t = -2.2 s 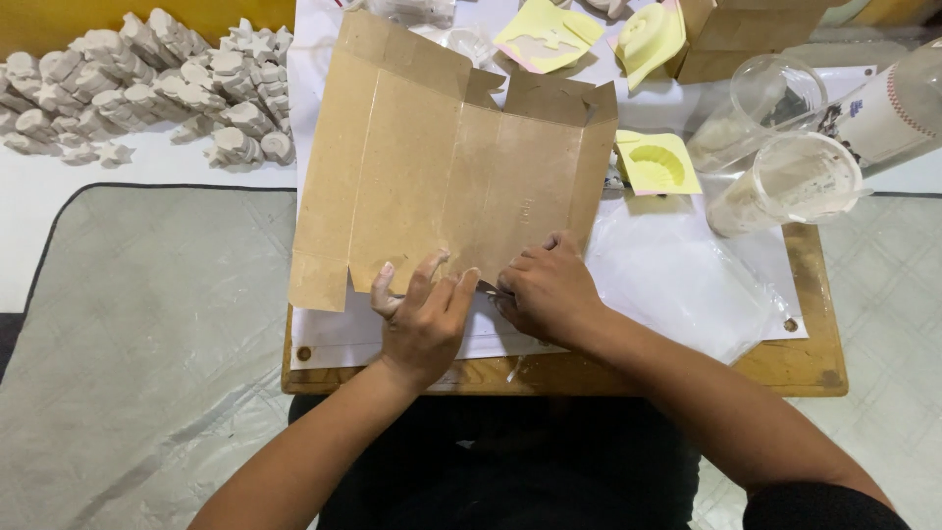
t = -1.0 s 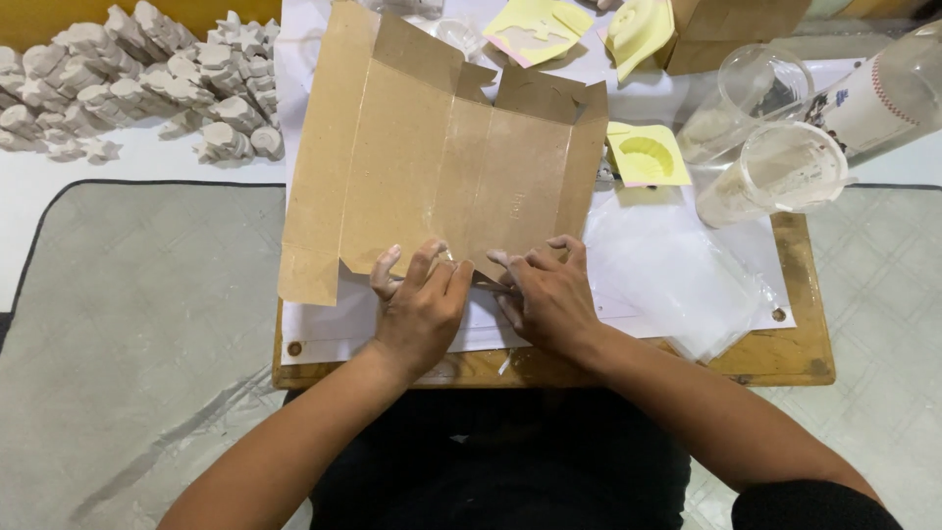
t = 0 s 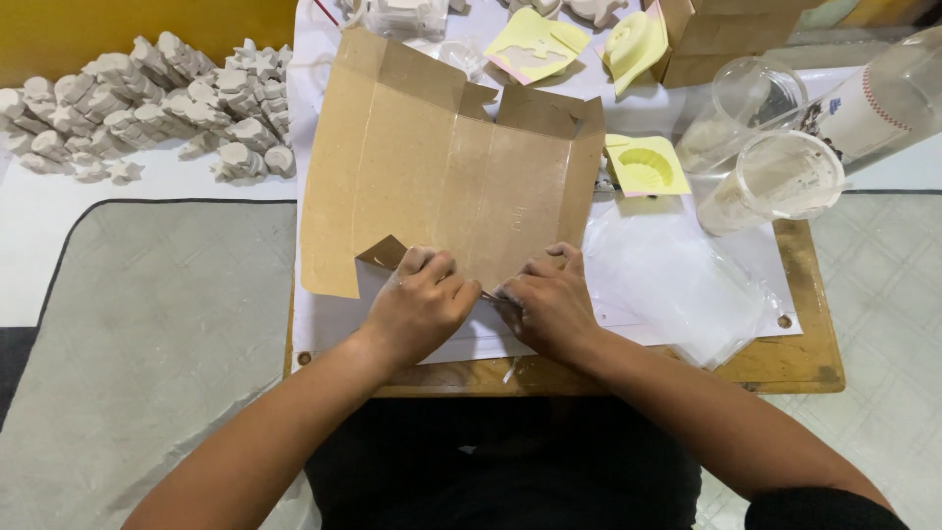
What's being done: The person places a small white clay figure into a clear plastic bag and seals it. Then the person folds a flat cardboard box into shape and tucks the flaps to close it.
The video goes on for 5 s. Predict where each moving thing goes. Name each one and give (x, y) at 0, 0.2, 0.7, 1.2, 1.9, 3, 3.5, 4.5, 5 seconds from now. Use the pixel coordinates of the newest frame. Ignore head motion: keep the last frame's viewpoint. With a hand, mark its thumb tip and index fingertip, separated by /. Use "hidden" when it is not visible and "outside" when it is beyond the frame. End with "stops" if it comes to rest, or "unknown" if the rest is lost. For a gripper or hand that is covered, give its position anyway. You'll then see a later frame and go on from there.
left hand: (462, 283)/(461, 296) (461, 279)/(467, 286) (463, 285)/(481, 279) (446, 279)/(456, 276) (478, 289)/(450, 279) (470, 288)/(453, 285) (465, 286)/(451, 278) (458, 289)/(445, 279) (459, 308)/(449, 292)

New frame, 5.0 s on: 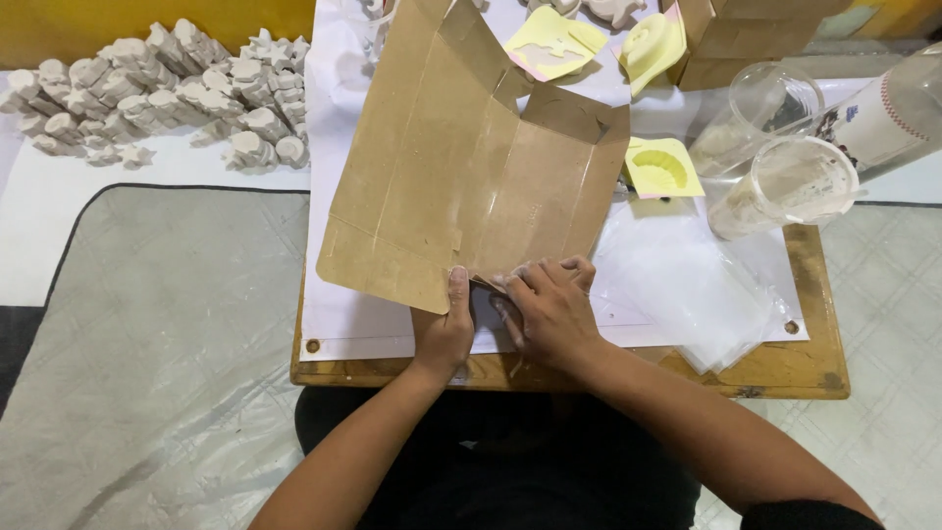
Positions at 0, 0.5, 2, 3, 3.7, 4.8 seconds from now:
unfolded brown cardboard box: (474, 162) (475, 162) (473, 157) (476, 157) (462, 147) (460, 146)
left hand: (470, 304)/(460, 288) (463, 302)/(457, 286) (466, 278)/(449, 255) (461, 265)/(448, 256) (421, 242)/(423, 241) (427, 248)/(420, 250)
right hand: (500, 301)/(501, 283) (498, 298)/(497, 292) (522, 293)/(522, 288) (500, 287)/(503, 289) (469, 283)/(465, 276) (464, 276)/(468, 273)

